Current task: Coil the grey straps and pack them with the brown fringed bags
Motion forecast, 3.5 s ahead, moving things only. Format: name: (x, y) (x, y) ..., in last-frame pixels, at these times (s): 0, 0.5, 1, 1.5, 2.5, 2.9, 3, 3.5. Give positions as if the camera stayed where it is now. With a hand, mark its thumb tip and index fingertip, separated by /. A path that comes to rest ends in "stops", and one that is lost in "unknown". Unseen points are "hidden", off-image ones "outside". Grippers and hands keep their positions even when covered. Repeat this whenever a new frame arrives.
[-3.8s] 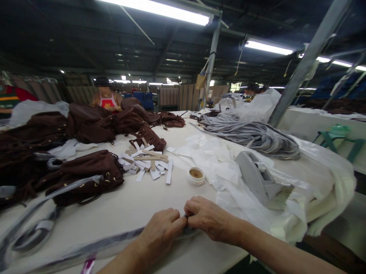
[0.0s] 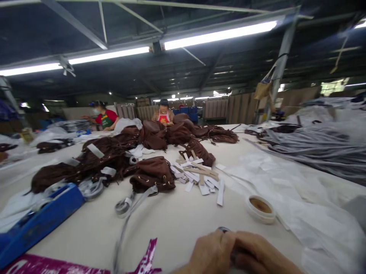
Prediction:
grey strap in plastic sleeve: (225, 232) (224, 233) (229, 244) (229, 233) (229, 237) (223, 227) stops
left hand: (228, 260)/(231, 241) (228, 255)/(235, 234) (215, 250)/(237, 242) (232, 256)/(245, 241) (229, 257)/(237, 251) (224, 246)/(234, 234) (217, 243)/(232, 232) (224, 248)/(235, 236)
right hand: (233, 257)/(233, 261) (235, 236)/(235, 236) (232, 240)/(228, 235) (239, 244)/(236, 238) (236, 240)/(233, 236) (237, 237)/(233, 233) (234, 235)/(230, 231) (233, 239)/(230, 229)

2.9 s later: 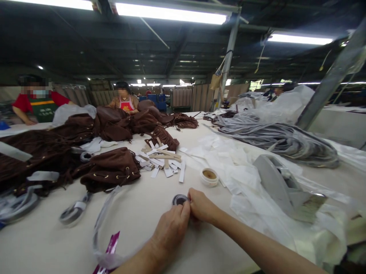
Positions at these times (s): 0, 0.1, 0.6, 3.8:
grey strap in plastic sleeve: (180, 202) (178, 204) (178, 203) (152, 206)
right hand: (190, 206)/(188, 204) (188, 205)/(185, 203) (187, 209)/(185, 202) (155, 205)/(152, 206)

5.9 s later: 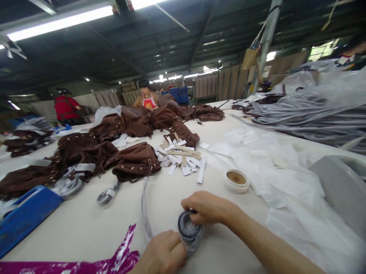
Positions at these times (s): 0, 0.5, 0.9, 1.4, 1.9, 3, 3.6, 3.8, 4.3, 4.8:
grey strap in plastic sleeve: (189, 228) (182, 228) (180, 224) (186, 229) (188, 209) (181, 207) (169, 201) (168, 199) (164, 193) (160, 188)
left hand: (183, 251)/(181, 262) (175, 257)/(169, 271) unknown
right hand: (194, 219)/(188, 216) (188, 221)/(185, 218) (185, 217)/(182, 215) (185, 216)/(183, 215) (193, 204)/(193, 204) (181, 199)/(182, 197) (171, 193)/(174, 192) (168, 192)/(171, 189) (167, 186)/(170, 186) (162, 197)/(161, 193)

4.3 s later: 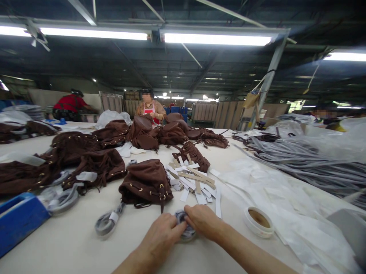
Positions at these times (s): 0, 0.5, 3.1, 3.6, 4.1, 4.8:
grey strap in plastic sleeve: (185, 226) (181, 219) hidden (154, 214) (155, 215) (152, 219)
brown cardboard strip: hidden (202, 186) (197, 181) (200, 235) (192, 241) (171, 238)
right hand: (188, 217)/(189, 217) (185, 232)/(182, 225) (206, 179)/(206, 186) (212, 245)/(208, 234) (185, 237)/(191, 255) (160, 222)/(158, 227)

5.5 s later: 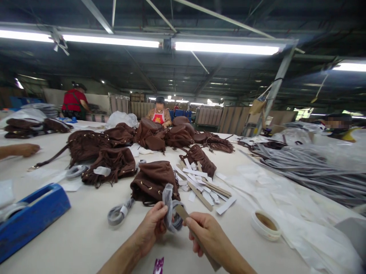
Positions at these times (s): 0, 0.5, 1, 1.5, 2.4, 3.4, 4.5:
grey strap in plastic sleeve: (173, 213) (174, 212) (176, 213) (175, 212) (175, 216) (185, 222) (187, 225)
brown cardboard strip: (197, 237) (196, 241) (197, 241) (195, 234) (196, 239) (205, 252) (209, 252)
left hand: (171, 206)/(170, 210) (174, 208)/(172, 210) (176, 211)/(174, 211) (176, 207)/(172, 208) (178, 212)/(173, 212) (181, 238)/(188, 238) (184, 234)/(188, 237)
right hand: (183, 220)/(185, 231) (185, 233)/(185, 238) (183, 228)/(182, 233) (184, 226)/(184, 231) (180, 217)/(178, 227) (190, 234)/(180, 229) (191, 236)/(187, 227)

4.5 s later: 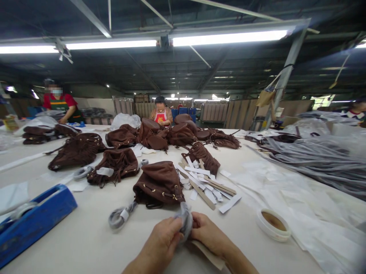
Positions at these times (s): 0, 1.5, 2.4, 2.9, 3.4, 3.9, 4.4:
grey strap in plastic sleeve: (184, 224) (190, 230) (179, 217) (183, 220) (181, 221) (181, 217) (186, 218)
brown cardboard strip: (206, 252) (209, 222) outside (207, 251) (206, 252) (206, 251) (203, 254)
left hand: (180, 233)/(184, 236) (188, 249)/(193, 245) (173, 210)/(176, 214) (181, 219)/(181, 222) (180, 220)/(183, 221) (178, 218)/(183, 218) (189, 229)/(186, 227)
right hand: (187, 236)/(185, 226) (200, 218)/(200, 218) (195, 248)/(199, 257) (191, 237)/(191, 239) (190, 235)/(192, 239) (189, 233)/(190, 237) (188, 233)/(185, 233)

